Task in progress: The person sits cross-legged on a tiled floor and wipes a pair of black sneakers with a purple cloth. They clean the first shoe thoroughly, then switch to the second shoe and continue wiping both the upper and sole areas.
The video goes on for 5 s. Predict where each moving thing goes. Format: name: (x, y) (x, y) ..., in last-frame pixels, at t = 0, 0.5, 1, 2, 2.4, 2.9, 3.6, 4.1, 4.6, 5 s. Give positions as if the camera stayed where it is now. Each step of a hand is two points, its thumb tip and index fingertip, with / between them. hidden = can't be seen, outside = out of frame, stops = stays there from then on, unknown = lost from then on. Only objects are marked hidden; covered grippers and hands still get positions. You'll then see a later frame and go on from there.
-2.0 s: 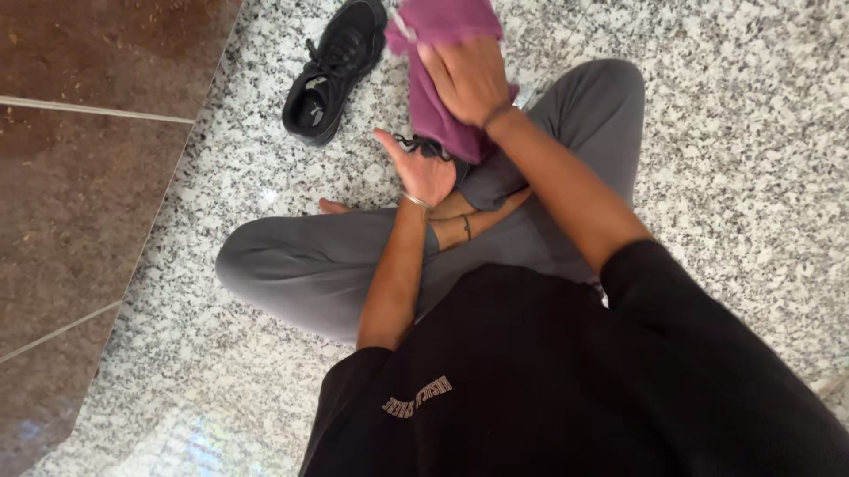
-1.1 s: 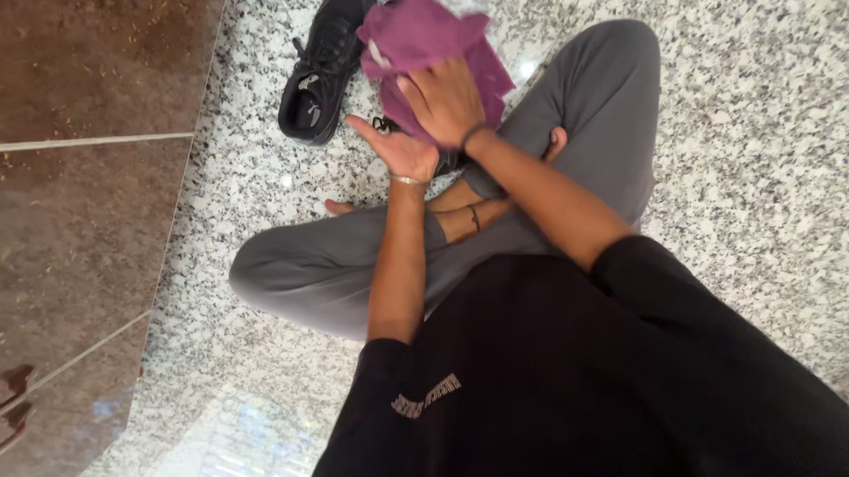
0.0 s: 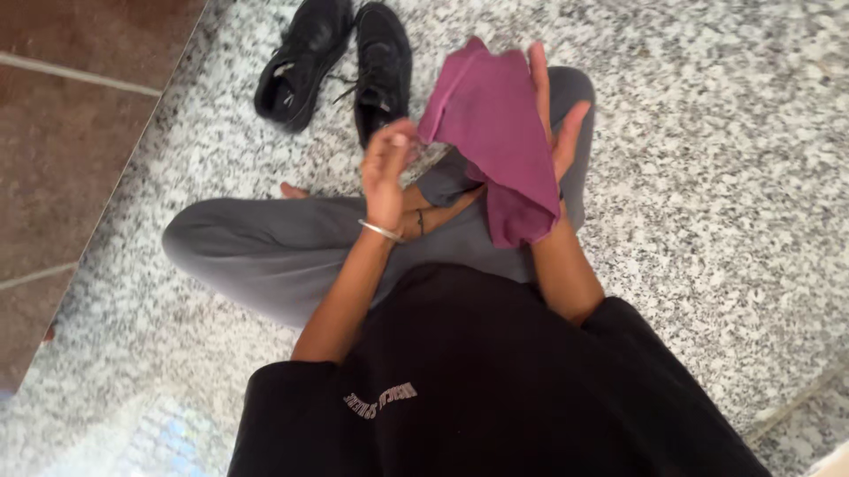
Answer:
purple cloth: (494, 133) (364, 260) (329, 275) (257, 254) (364, 173) (364, 87) (366, 170) (350, 104) (361, 126) (337, 102)
black sneaker: (382, 73) (382, 73) (382, 73) (344, 99) (367, 91) (402, 103) (366, 98) (378, 114) (387, 114) (363, 123)
left hand: (391, 136)/(393, 123) (363, 220)/(370, 186) (258, 273)/(259, 227) (259, 241)/(262, 211) (353, 178)/(356, 162) (378, 124)/(378, 115) (363, 147)/(364, 138) (358, 106)/(360, 98) (351, 109)/(353, 102) (365, 106)/(369, 99)
right hand: (588, 110)/(528, 52) (386, 233)/(377, 186) (401, 170)/(397, 178) (335, 170)/(346, 154) (392, 124)/(413, 137) (420, 115)/(437, 139) (394, 139)/(424, 159) (400, 120)/(424, 145) (410, 132)/(435, 152) (388, 150)/(421, 155)

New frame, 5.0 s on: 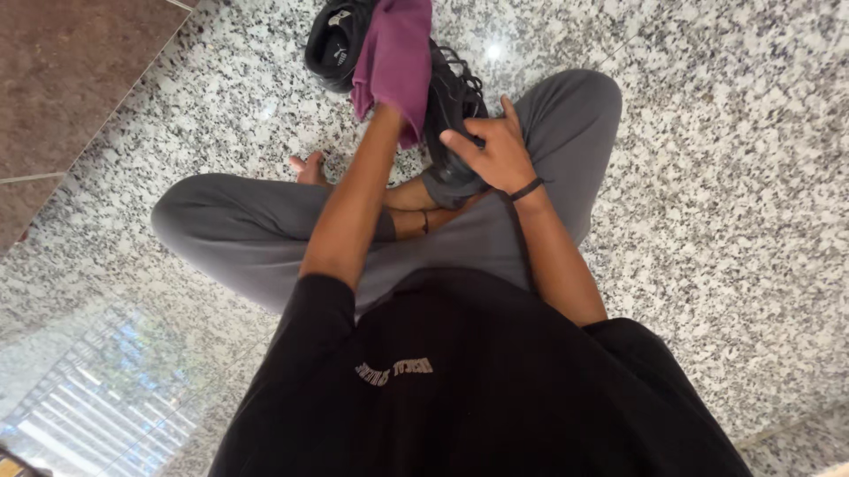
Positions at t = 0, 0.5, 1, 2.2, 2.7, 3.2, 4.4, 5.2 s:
purple cloth: (395, 60) (432, 176) (425, 95) (431, 144) (328, 407) (241, 318) outside outside
black sneaker: (452, 113) (455, 91) (465, 55) (471, 33) (450, 179) hidden outside outside
left hand: (426, 73)/(430, 63) (434, 138)/(439, 129) (436, 70)/(442, 62) (442, 113)/(455, 104) (366, 251)/(370, 227) outside (452, 61)/(434, 56) (445, 63)/(438, 53)
right hand: (449, 134)/(482, 147) (476, 104)/(477, 127) (533, 73)/(497, 55) (449, 64)/(469, 67) (416, 193)/(401, 171) (501, 148)/(400, 107) outside (453, 59)/(462, 28)

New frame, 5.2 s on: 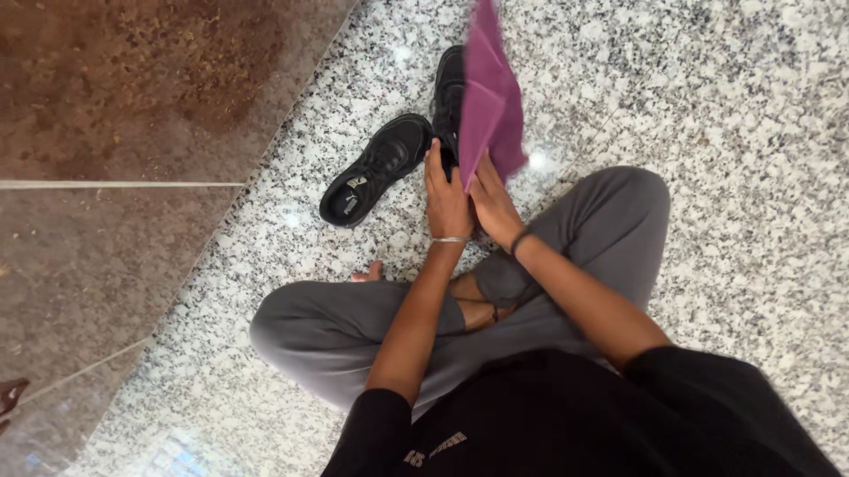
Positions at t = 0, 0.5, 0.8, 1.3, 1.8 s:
purple cloth: (488, 103) (505, 85) (511, 164) stops
black sneaker: (450, 106) (452, 111) (458, 131) (458, 131) (452, 137)
black sneaker: (377, 168) (377, 168) (391, 155) (394, 165) (399, 160)
left hand: (464, 176)/(457, 170) (473, 185)/(460, 180) (393, 215)/(378, 194) (400, 218)/(385, 211) (436, 220)/(411, 214)
right hand: (469, 170)/(471, 146) (473, 136)/(472, 117) (526, 174)/(521, 165) (471, 227)/(470, 210) (473, 227)/(462, 211)

